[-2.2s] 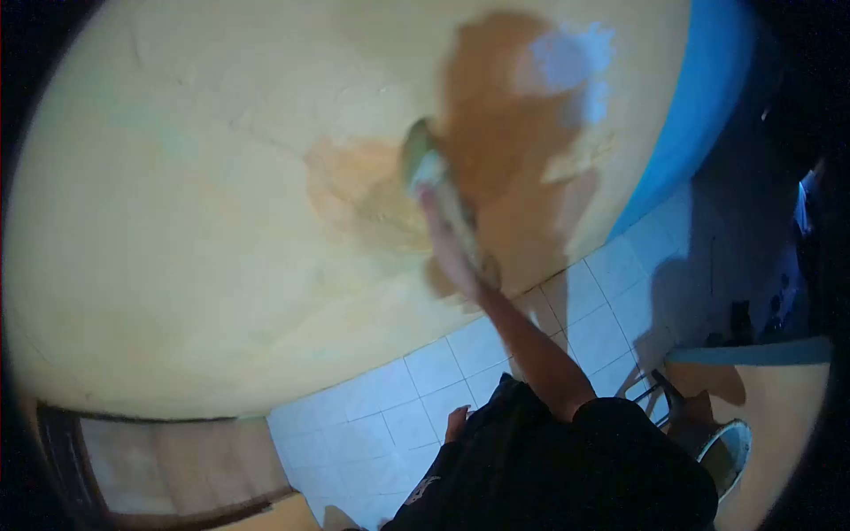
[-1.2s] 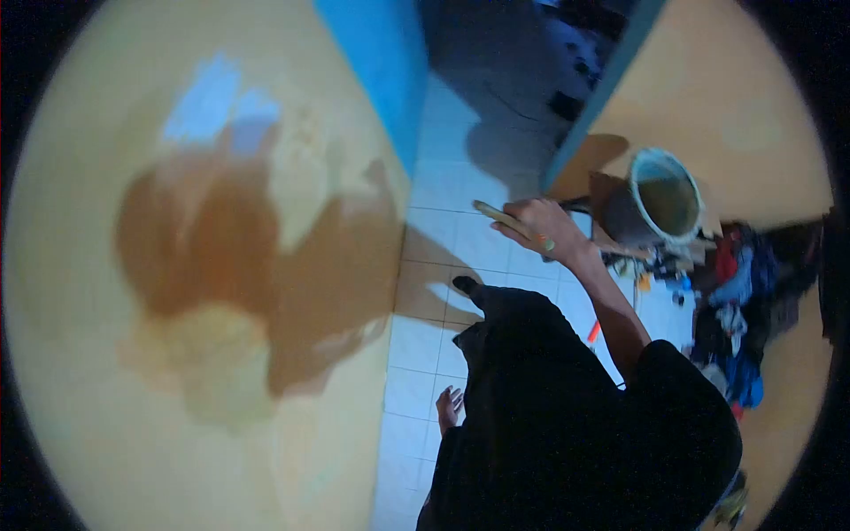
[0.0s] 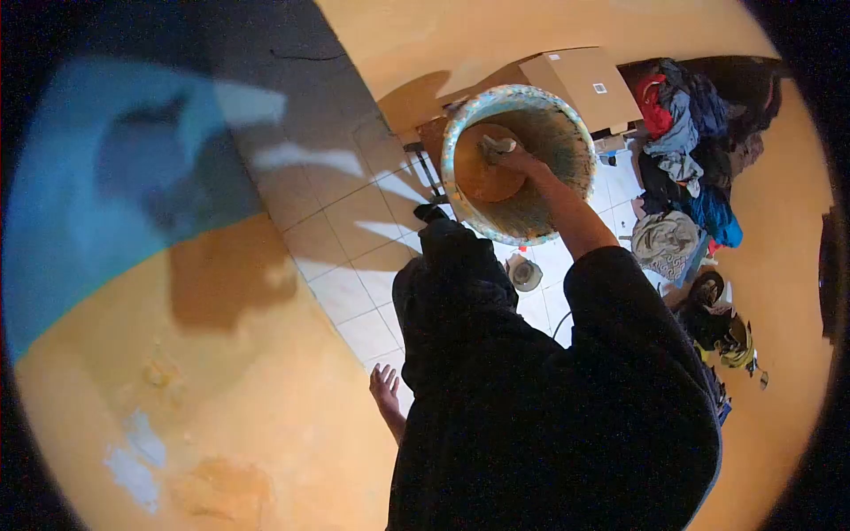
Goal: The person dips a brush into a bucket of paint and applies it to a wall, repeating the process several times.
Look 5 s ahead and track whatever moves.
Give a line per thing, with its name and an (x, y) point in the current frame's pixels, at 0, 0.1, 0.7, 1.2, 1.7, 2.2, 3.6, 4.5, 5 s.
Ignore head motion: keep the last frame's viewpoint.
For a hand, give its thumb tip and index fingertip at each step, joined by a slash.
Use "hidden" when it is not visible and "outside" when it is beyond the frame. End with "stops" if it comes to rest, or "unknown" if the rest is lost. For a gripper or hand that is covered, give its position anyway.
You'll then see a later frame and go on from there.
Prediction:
wide paintbrush with wooden handle: (499, 147) (495, 150) (490, 158) (489, 158) (492, 160) (493, 162) (494, 152) (512, 154) (546, 200)
left hand: (379, 371)/(382, 364) (381, 374)/(385, 369) (411, 374)/(402, 361) (401, 377)/(397, 364) (406, 373)/(400, 360) (393, 368)/(398, 361) (405, 363)/(409, 357) (401, 353)/(404, 347) (372, 366)/(374, 357)
right hand: (484, 154)/(484, 145) (483, 156)/(485, 148) (483, 162)/(484, 160) (481, 165)/(479, 160) (484, 170)/(480, 161) (482, 168)/(480, 163) (493, 167)/(496, 170) (509, 156)/(512, 160) (557, 203)/(549, 190)

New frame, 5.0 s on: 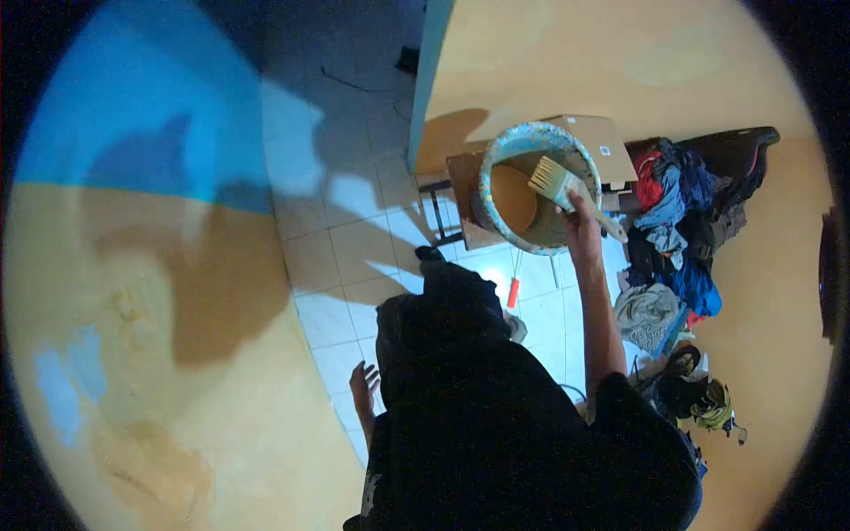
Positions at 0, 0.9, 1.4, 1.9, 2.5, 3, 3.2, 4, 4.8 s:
wide paintbrush with wooden handle: (570, 192) (255, 303) (114, 348) (98, 324) (104, 399) (94, 367) (75, 320) (88, 355) (76, 341)
left hand: (362, 368)/(364, 361) (341, 412)/(346, 407) (339, 414)/(343, 409) (325, 368)/(330, 364) (320, 379)/(324, 375) (326, 393)/(330, 388) (322, 386)/(327, 381) (327, 379)/(326, 375) (324, 372)/(321, 373)
right hand: (579, 194)/(572, 187) (256, 311)/(258, 296) (117, 355)/(113, 339) (99, 332)/(99, 321) (110, 406)/(103, 398) (98, 371)/(94, 364) (78, 332)/(77, 321) (93, 365)/(87, 359) (80, 351)/(79, 344)

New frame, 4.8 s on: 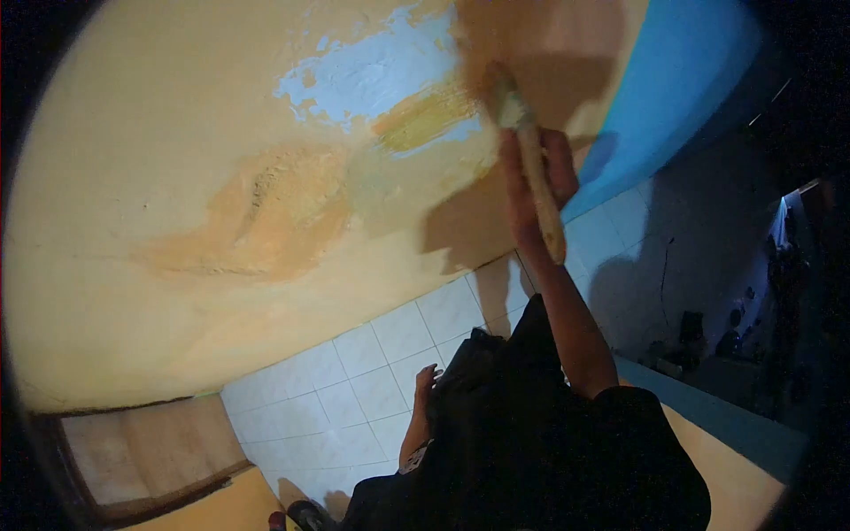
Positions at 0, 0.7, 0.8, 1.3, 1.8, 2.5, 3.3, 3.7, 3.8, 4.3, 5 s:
wide paintbrush with wooden handle: (522, 138) (503, 146) (435, 182) (533, 143) (449, 185) (448, 190) (402, 187) (412, 176) (407, 193) (401, 216) (410, 191)
right hand: (505, 145)/(517, 143) (486, 159)/(495, 153) (434, 190)/(439, 176) (505, 147)/(517, 143) (446, 192)/(452, 179) (443, 198)/(449, 190) (402, 197)/(408, 188) (405, 191)/(414, 185) (405, 203)/(412, 195) (402, 220)/(407, 212) (410, 202)/(412, 194)

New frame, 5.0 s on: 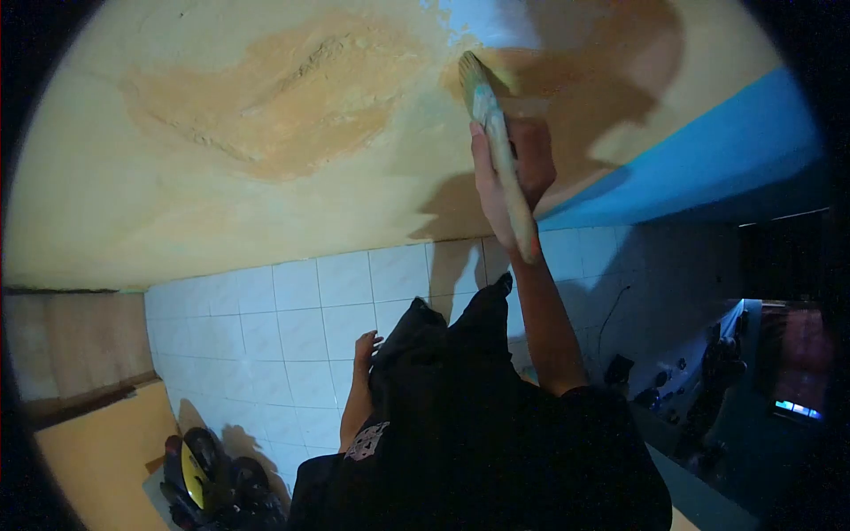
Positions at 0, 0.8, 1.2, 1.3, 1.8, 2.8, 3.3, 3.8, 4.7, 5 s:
wide paintbrush with wooden handle: (493, 127) (519, 141) (524, 144) (530, 136) (524, 146) (513, 162) (513, 178) (546, 160) (551, 159) (535, 158)
right hand: (485, 139)/(496, 132) (506, 145)/(523, 142) (514, 148)/(531, 148) (515, 143)/(531, 143) (513, 152)/(526, 153) (513, 162)/(527, 166) (508, 175)/(520, 176) (535, 162)/(550, 166) (543, 159)/(551, 171) (531, 159)/(540, 170)

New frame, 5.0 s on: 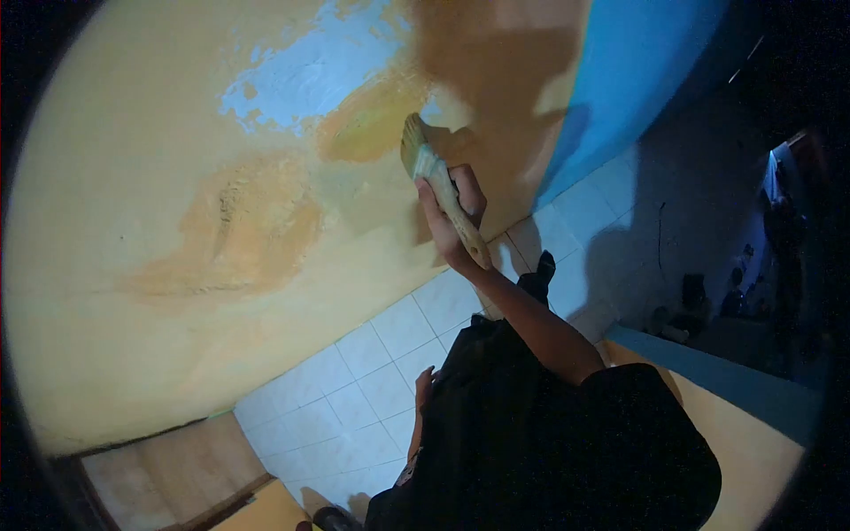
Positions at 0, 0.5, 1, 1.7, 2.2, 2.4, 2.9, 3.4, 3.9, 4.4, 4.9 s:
wide paintbrush with wooden handle: (436, 173) (439, 174) (467, 166) (461, 155) (461, 168) (501, 131) (510, 125) (483, 132) (458, 149) (452, 165) (452, 159)
right hand: (432, 177)/(446, 180) (434, 178)/(448, 180) (458, 170)/(472, 171) (456, 163)/(469, 167) (458, 168)/(472, 171) (485, 140)/(495, 145) (490, 132)/(500, 143) (471, 141)/(482, 147) (455, 154)/(467, 158) (451, 163)/(461, 166) (445, 159)/(460, 166)

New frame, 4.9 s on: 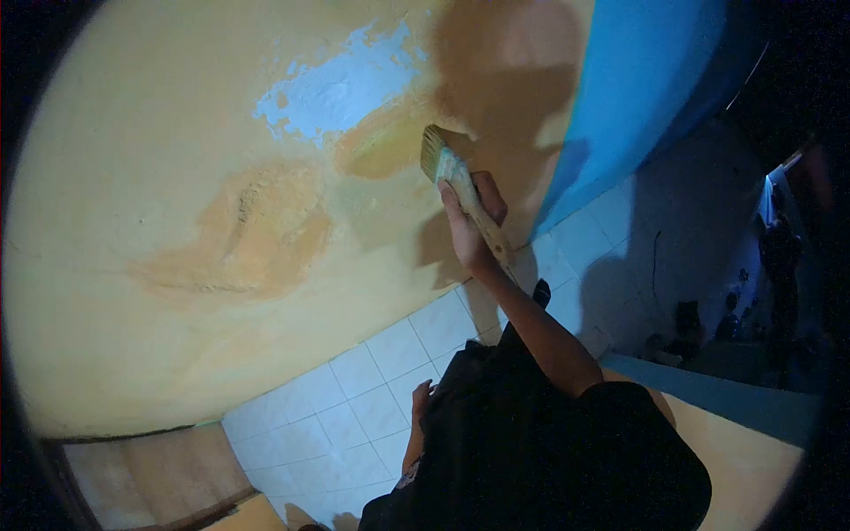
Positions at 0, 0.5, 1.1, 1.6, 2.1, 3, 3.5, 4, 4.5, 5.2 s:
wide paintbrush with wooden handle: (456, 178) (464, 169) (478, 135) (435, 158) (420, 178) (419, 172) (407, 191) (378, 221) (383, 214) (384, 193)
left hand: (437, 389)/(432, 379) (434, 387)/(428, 380) (433, 387)/(429, 379) (433, 387)/(428, 376) (437, 386)/(430, 376) (432, 381)/(430, 375) (432, 383)/(429, 375) (428, 374)/(430, 372) (429, 379)/(430, 377) (429, 381)/(428, 377)
right hand: (449, 178)/(463, 185) (457, 168)/(466, 160) (460, 144)/(473, 156) (429, 169)/(440, 171) (409, 188)/(420, 184) (409, 186)/(420, 174) (407, 192)/(416, 191) (375, 221)/(390, 223) (373, 223)/(387, 224) (380, 203)/(396, 200)

